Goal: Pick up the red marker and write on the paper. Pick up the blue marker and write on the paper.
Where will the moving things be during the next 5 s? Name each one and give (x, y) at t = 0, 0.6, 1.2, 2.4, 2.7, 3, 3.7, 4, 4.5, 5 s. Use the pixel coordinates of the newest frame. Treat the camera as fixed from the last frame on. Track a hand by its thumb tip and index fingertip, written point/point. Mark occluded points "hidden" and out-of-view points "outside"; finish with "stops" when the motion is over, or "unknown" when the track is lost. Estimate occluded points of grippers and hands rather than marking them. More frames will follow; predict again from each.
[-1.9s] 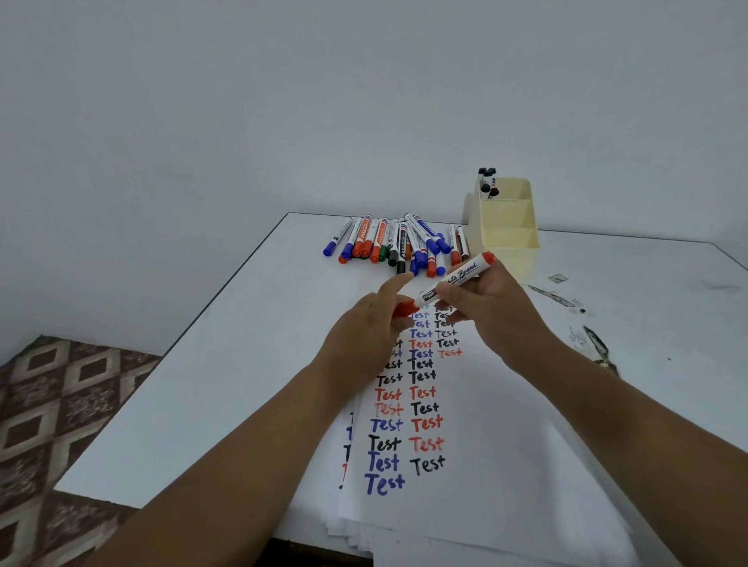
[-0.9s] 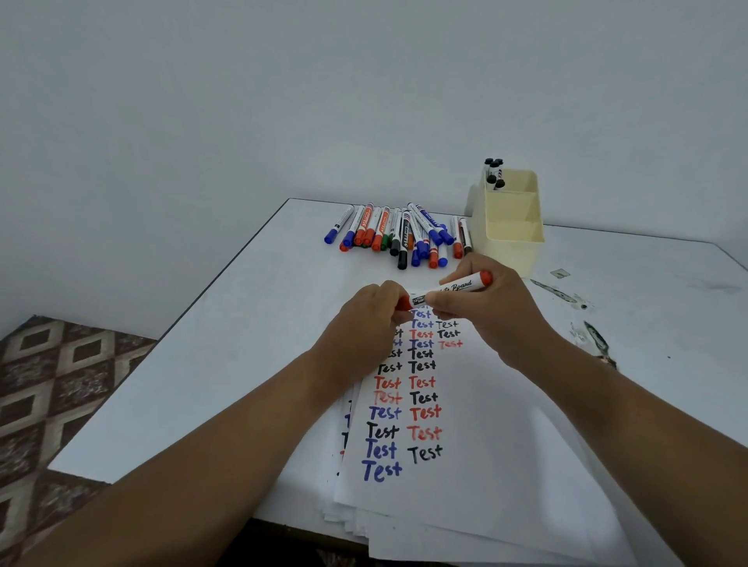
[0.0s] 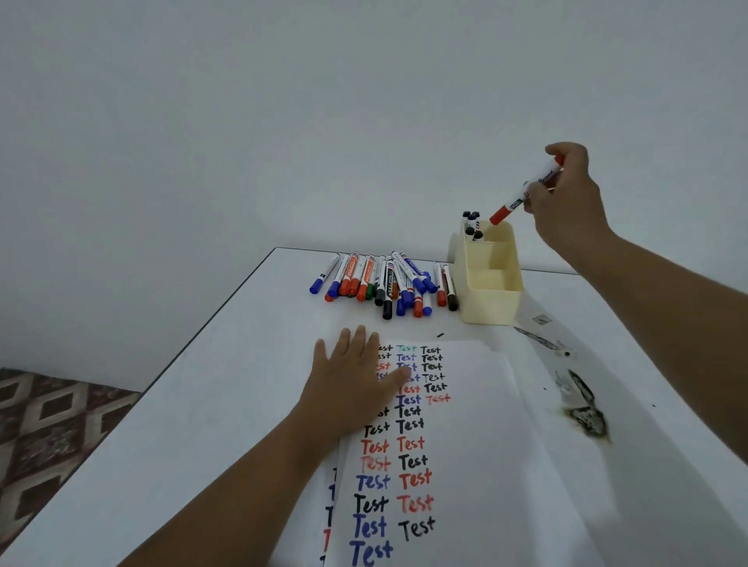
white marker with red cap: (528, 191) (492, 225) (484, 232) stops
blue whiteboard marker: (324, 275) (324, 275) (324, 275) (329, 272) (320, 277) (320, 262) (397, 302) (419, 319) (426, 323) (466, 315)
left hand: (408, 368)/(376, 329) (404, 364)/(378, 328) (406, 365)/(378, 327) (315, 292)/(319, 297) (295, 293)/(299, 287) (309, 293)/(303, 273) (384, 324)/(395, 327) (401, 332)/(410, 340) (403, 339)/(407, 333) (394, 336)/(375, 289)
right hand: (539, 187)/(548, 154) (492, 214)/(484, 210) (420, 348)/(421, 296) (417, 390)/(430, 336) (417, 391)/(430, 335) (417, 390)/(429, 336) (417, 392)/(444, 331) (432, 364)/(449, 317) (434, 310)/(427, 314) (476, 293)/(466, 298)

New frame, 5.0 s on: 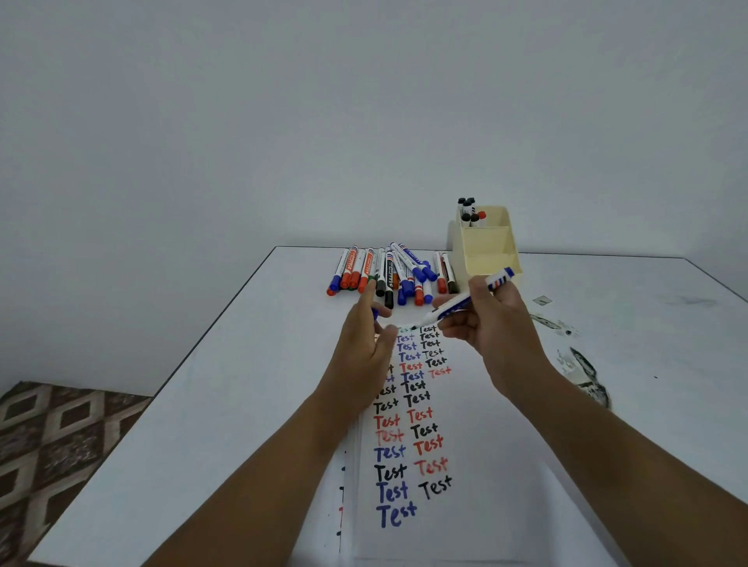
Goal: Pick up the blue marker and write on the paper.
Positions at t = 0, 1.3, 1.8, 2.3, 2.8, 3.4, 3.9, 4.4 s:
blue whiteboard marker: (464, 299) (428, 327) (425, 329) (421, 333) (420, 336) (456, 284) (483, 312) (471, 324)
left hand: (395, 323)/(374, 280) (387, 327)/(397, 314) (385, 323)/(393, 312) (380, 326)/(394, 318) (383, 329)/(394, 325) (397, 330)/(379, 305) (407, 344)/(396, 321) (415, 350)/(403, 322)
right hand: (472, 277)/(463, 282) (450, 327)/(420, 302) (435, 325)/(421, 313) (429, 338)/(417, 320) (429, 344)/(423, 329) (450, 288)/(453, 287) (444, 342)/(455, 330) (438, 353)/(449, 344)

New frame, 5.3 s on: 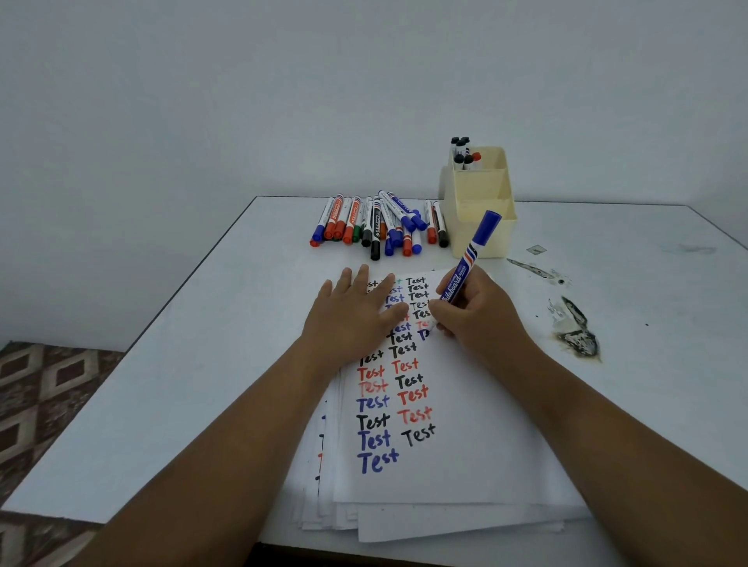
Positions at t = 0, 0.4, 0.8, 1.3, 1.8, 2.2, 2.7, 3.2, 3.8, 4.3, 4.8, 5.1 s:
blue whiteboard marker: (464, 268) (465, 266) (471, 264) (469, 264) (461, 255) (424, 299) (429, 298) (443, 285) (463, 245) (443, 263) (433, 271) (435, 259)
left hand: (404, 303)/(391, 272) (404, 303)/(390, 271) (404, 303)/(390, 271) (405, 303)/(391, 272) (406, 299)/(379, 238) (396, 298)/(396, 261) (408, 297)/(404, 281) (413, 298)/(400, 252) (388, 285)/(392, 266) (387, 286)/(397, 271) (369, 289)/(382, 279) (400, 283)/(383, 248)
right hand: (431, 300)/(441, 288) (434, 299)/(444, 289) (439, 298)/(448, 289) (440, 300)/(448, 290) (442, 274)/(445, 277) (444, 293)/(424, 287) (447, 291)/(447, 298) (467, 276)/(449, 284) (460, 249)/(464, 237) (444, 263)/(449, 250) (426, 271)/(437, 266) (454, 242)/(442, 248)

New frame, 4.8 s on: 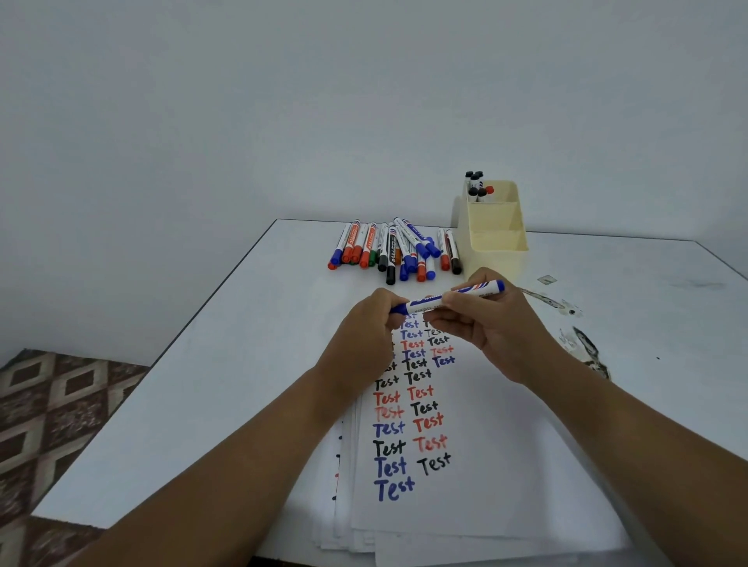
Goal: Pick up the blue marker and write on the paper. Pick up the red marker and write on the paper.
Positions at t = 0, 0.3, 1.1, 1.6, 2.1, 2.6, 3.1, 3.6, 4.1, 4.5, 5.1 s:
blue whiteboard marker: (449, 298) (451, 287) (525, 143) (500, 157) (484, 183) stops
stack of paper with Test writing: (448, 408) (448, 408) (448, 408) (448, 408) (448, 408) (448, 408) (442, 409) (426, 409) (422, 409) (421, 401) (420, 392)
left hand: (386, 313)/(399, 303) (416, 308)/(401, 274) (410, 314)/(379, 291) (409, 309)/(377, 286) (408, 309)/(377, 286) (382, 295)/(360, 281) (383, 376)/(342, 342) (371, 395)/(347, 349) (368, 403)/(351, 348) (343, 333)/(331, 306) (344, 265)/(332, 236)
right hand: (443, 298)/(453, 293) (470, 272)/(458, 276) (543, 128)/(540, 98) (508, 136)/(506, 114) (482, 187)/(489, 163) (521, 351)/(506, 323) (538, 425)/(537, 340) (493, 426)/(507, 351) (486, 412)/(489, 358) (409, 325)/(409, 291) (388, 357)/(392, 304)

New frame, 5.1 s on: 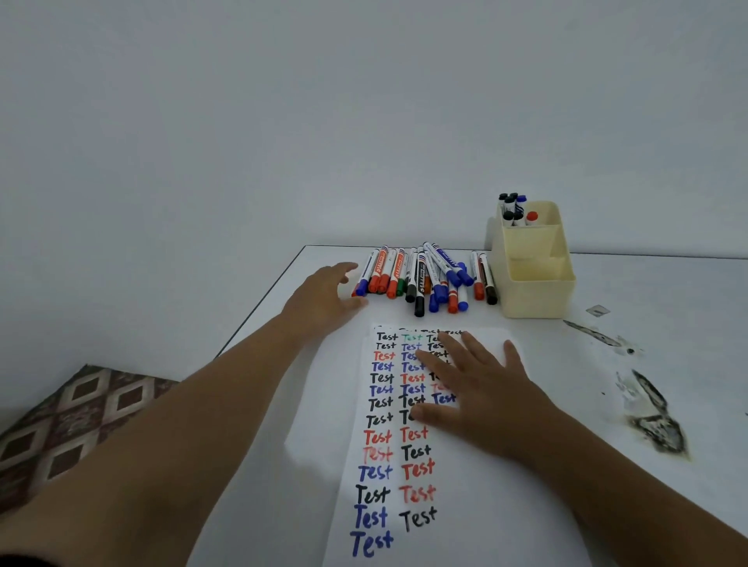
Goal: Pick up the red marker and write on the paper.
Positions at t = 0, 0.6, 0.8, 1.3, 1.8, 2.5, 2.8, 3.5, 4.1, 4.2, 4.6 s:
red-labelled whiteboard marker: (361, 279) (361, 279) (357, 270) (355, 271) (340, 275) (377, 257) (422, 285) (454, 322) (456, 335) (458, 339) (463, 342)
left hand: (370, 298)/(357, 266) (363, 293)/(364, 289) (363, 299)/(365, 295) (360, 290)/(356, 297) (335, 290)/(331, 293) (374, 310)/(369, 296) (409, 330)/(406, 315) (422, 336)/(422, 314) (431, 341)/(424, 322) (436, 348)/(430, 328) (444, 353)/(442, 342)
right hand: (414, 406)/(420, 342) (414, 407)/(420, 343) (414, 406)/(419, 343) (414, 406)/(420, 343) (413, 407)/(420, 343) (412, 407)/(418, 343) (410, 402)/(432, 333) (467, 317)/(451, 312) (498, 306)/(455, 316) (496, 309)/(459, 320) (482, 322)/(462, 325)

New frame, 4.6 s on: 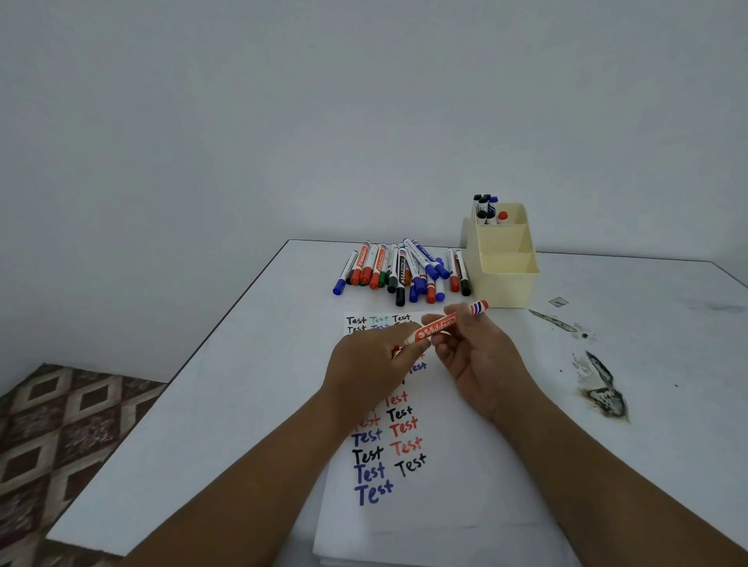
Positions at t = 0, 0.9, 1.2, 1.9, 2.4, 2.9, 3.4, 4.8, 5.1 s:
red-labelled whiteboard marker: (442, 324) (434, 316) (433, 318) (428, 330) (424, 328) (420, 274) (465, 322) (457, 324) (458, 323)
left hand: (424, 334)/(422, 325) (399, 319)/(409, 308) (399, 320)/(406, 307) (392, 326)/(404, 319) (393, 324)/(405, 317) (356, 295)/(376, 293) (399, 332)/(384, 317) (379, 342)/(376, 313) (380, 342)/(376, 313)
right hand: (458, 307)/(440, 310) (450, 322)/(438, 307) (450, 322)/(432, 304) (448, 326)/(423, 317) (446, 324)/(426, 328) (418, 288)/(421, 285) (441, 315)/(436, 323) (412, 348)/(427, 348) (413, 348)/(428, 349)

